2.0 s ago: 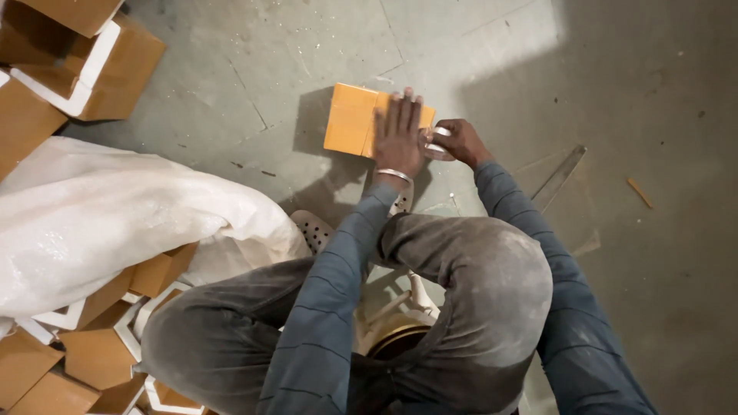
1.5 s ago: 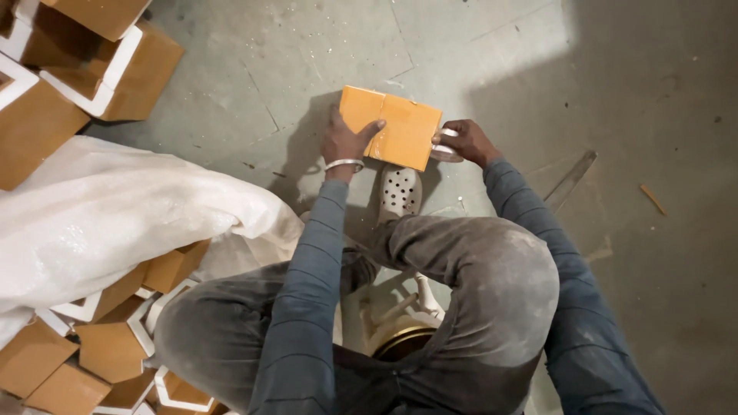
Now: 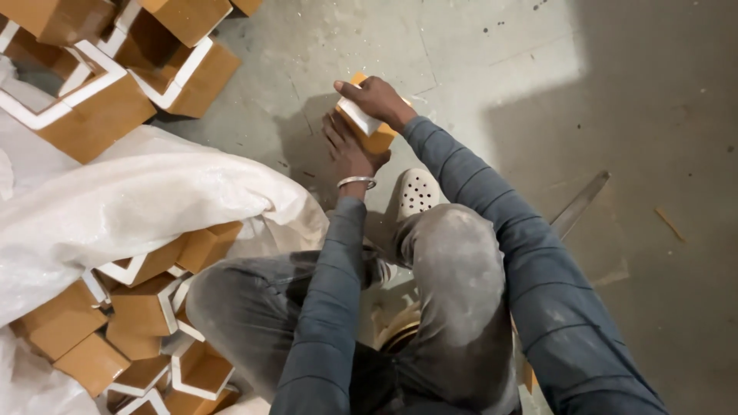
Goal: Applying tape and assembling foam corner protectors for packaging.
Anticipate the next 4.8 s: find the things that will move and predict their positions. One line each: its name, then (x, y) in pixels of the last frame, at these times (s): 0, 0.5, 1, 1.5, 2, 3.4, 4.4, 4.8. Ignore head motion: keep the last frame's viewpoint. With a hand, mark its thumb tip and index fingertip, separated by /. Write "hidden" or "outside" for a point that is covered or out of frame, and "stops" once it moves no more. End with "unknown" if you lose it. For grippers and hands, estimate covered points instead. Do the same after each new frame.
joined cardboard and foam corner protector: (367, 118) (371, 111) (379, 122) (369, 123) (361, 123) (341, 115) (346, 105) (355, 106)
white tape roll: (359, 114) (415, 136) (419, 144) (417, 146) hidden (492, 201) hidden hidden
left hand: (394, 150)/(331, 110) (388, 144)/(331, 108) (389, 134)/(343, 101) (405, 153)/(409, 134) (412, 140)/(404, 130) (396, 128)/(394, 131) (364, 145)/(360, 143) (365, 124)/(333, 89)
right hand: (338, 86)/(359, 103) (402, 129)/(417, 133) (405, 139)/(413, 134) (404, 140)/(404, 133) (411, 150)/(414, 129) (466, 205)/(470, 177) (383, 118)/(366, 109) (398, 114)/(385, 93)

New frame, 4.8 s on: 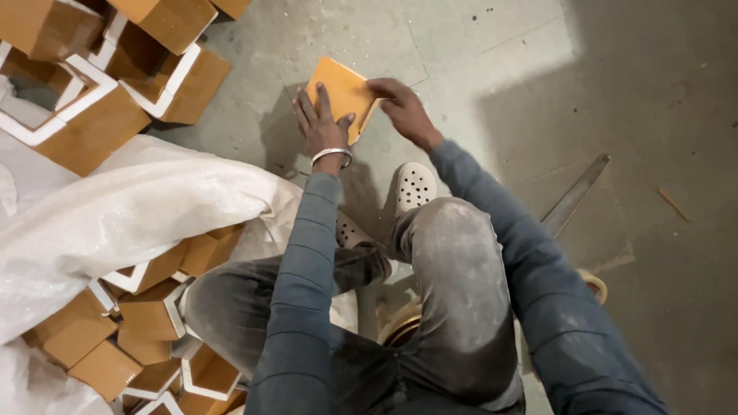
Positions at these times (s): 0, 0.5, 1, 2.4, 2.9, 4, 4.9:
joined cardboard and foam corner protector: (340, 99) (347, 99) (354, 100) (370, 134) (344, 134) (375, 138) (376, 137)
white tape roll: hidden (487, 187) (487, 187) (458, 187) (372, 146) (413, 159) (413, 152)
left hand: (353, 118)/(317, 84) (357, 119)/(325, 86) (361, 113)/(328, 80) (352, 118)/(320, 100) (348, 130)/(370, 113) (333, 95)/(335, 102) (334, 97)/(331, 103)
right hand: (383, 105)/(369, 85) (396, 86)/(361, 96) (369, 148)/(370, 127) (455, 185)/(460, 177) (404, 154)/(401, 147) (417, 170)/(425, 172) (416, 166)/(426, 172)

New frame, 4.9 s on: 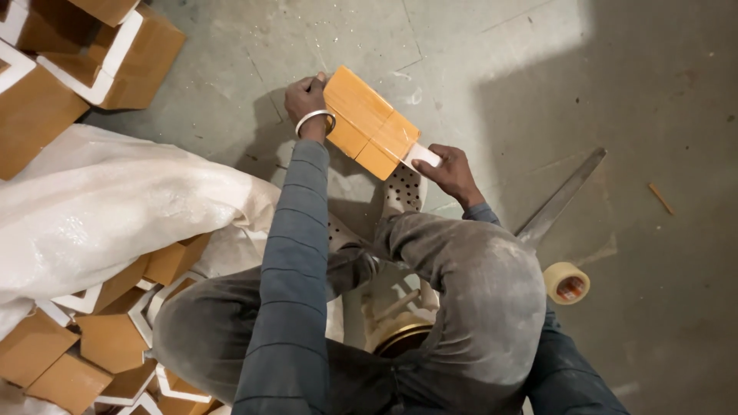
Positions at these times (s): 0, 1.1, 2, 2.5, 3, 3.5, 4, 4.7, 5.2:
joined cardboard and foam corner protector: (368, 122) (375, 121) (360, 111) (370, 135) (350, 137) (345, 124) (360, 135) (357, 145) (357, 144)
white tape roll: (423, 159) (423, 148) (408, 132) (383, 132) (333, 118) (399, 162) (420, 152) hidden hidden
left hand: (321, 74)/(317, 80) (327, 69)/(325, 74) (330, 54)/(317, 92) (341, 82)/(335, 69) (382, 166)/(305, 121) (366, 159)/(296, 116) (382, 166)/(330, 118) (407, 179)/(351, 136) (410, 179)/(352, 138)
right hand: (414, 161)/(424, 167) (411, 152)/(415, 139) (404, 132)/(411, 140) (376, 126)/(379, 118) (311, 92)/(328, 88) (385, 151)/(394, 146) (404, 155)/(420, 133) (379, 133)/(395, 120) (376, 132)/(386, 128)

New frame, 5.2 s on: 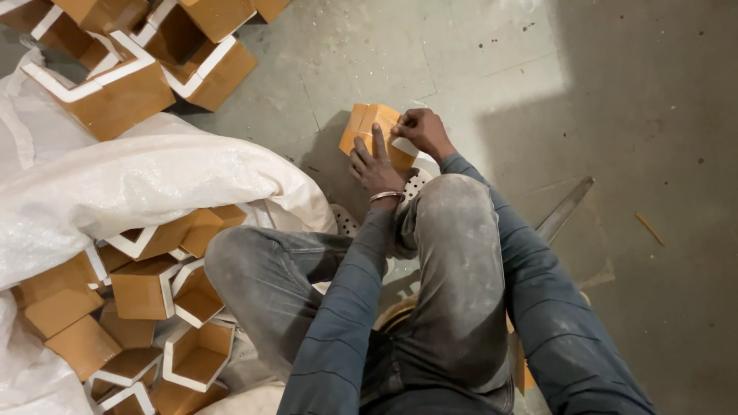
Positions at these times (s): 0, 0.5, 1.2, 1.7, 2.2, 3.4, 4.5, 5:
joined cardboard and foam corner protector: (377, 136) (365, 150) (362, 153) (360, 154) (367, 148) (350, 138) (325, 134) (318, 135)
left hand: (417, 170)/(374, 124) (386, 126)/(384, 118) (373, 135)/(370, 132) (371, 133)/(370, 132) (362, 124)/(362, 126) (376, 134)/(335, 116) (340, 144)/(301, 116) (317, 139)/(282, 132)
right hand: (393, 130)/(401, 129) (385, 133)/(389, 132) (373, 138)/(379, 136) (377, 138)/(376, 134) (392, 140)/(391, 136) (496, 97)/(526, 43) (393, 191)/(383, 162) (390, 188)/(381, 161)

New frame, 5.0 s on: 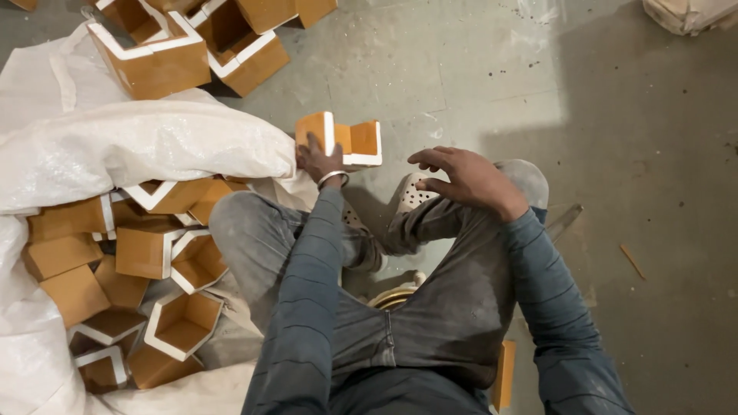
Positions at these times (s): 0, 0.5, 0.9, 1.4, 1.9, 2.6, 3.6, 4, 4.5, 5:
joined cardboard and foam corner protector: (339, 141) (311, 86) (117, 34) hidden hidden hidden hidden (19, 45) stops
cardboard and foam corner piece: (144, 251) (144, 251) (144, 251) (144, 251) (144, 251) (140, 268) (253, 55) (405, 110) (389, 133) (407, 125)
cardboard and foam corner piece: (198, 261) (198, 261) (198, 261) (198, 261) (198, 261) (204, 263) (276, 127) (329, 117) (347, 138) (358, 153)
left hand: (338, 144)/(306, 132) (285, 114)/(282, 117) (135, 56)/(150, 54) (239, 280)/(209, 287) (214, 283)/(181, 294) (198, 275)/(154, 271) (239, 121)/(237, 87) (350, 156)/(376, 144) (358, 160)/(366, 131) (350, 153)/(366, 125)
right hand: (418, 184)/(412, 161) (422, 189)/(416, 164) (423, 192)/(413, 167) (416, 198)/(408, 169) (429, 193)/(425, 166) (445, 191)/(450, 172) (422, 150)/(427, 111) (446, 131)/(444, 80) (416, 145)/(431, 92) (409, 185)/(426, 103)

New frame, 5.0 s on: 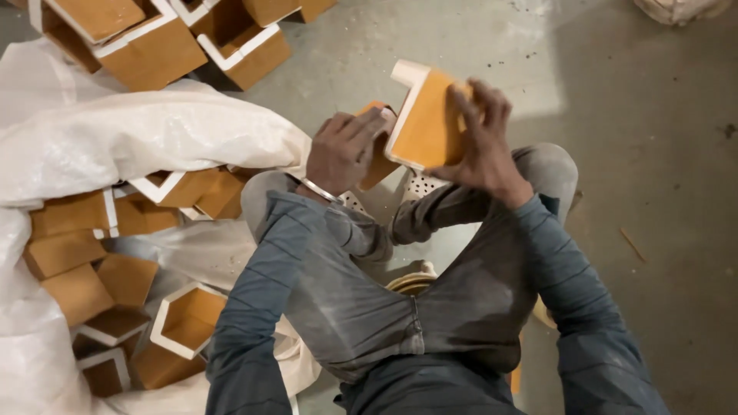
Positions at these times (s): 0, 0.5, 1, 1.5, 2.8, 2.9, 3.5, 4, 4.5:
cardboard and foam corner piece: (429, 118) (624, 120) (506, 231) (519, 229) (583, 220) stops
cardboard and foam corner piece: (376, 148) (377, 151) (362, 151) (358, 156) (381, 121) (394, 117) (401, 136) (393, 131) (425, 84)
left hand: (369, 147)/(387, 118) (357, 136)/(364, 114) (351, 138)/(355, 120) (349, 140)/(352, 121) (350, 123)/(338, 96) (356, 130)/(346, 97) (386, 175)/(387, 148) (391, 171)/(389, 149) (396, 164)/(382, 84)
right hand: (425, 180)/(446, 96) (608, 138)/(680, 111) (529, 249)/(538, 252) (520, 242)/(543, 237) (425, 137)/(441, 95) (443, 121)/(458, 87) (445, 128)/(447, 99) (417, 171)/(411, 139) (444, 141)/(445, 112)

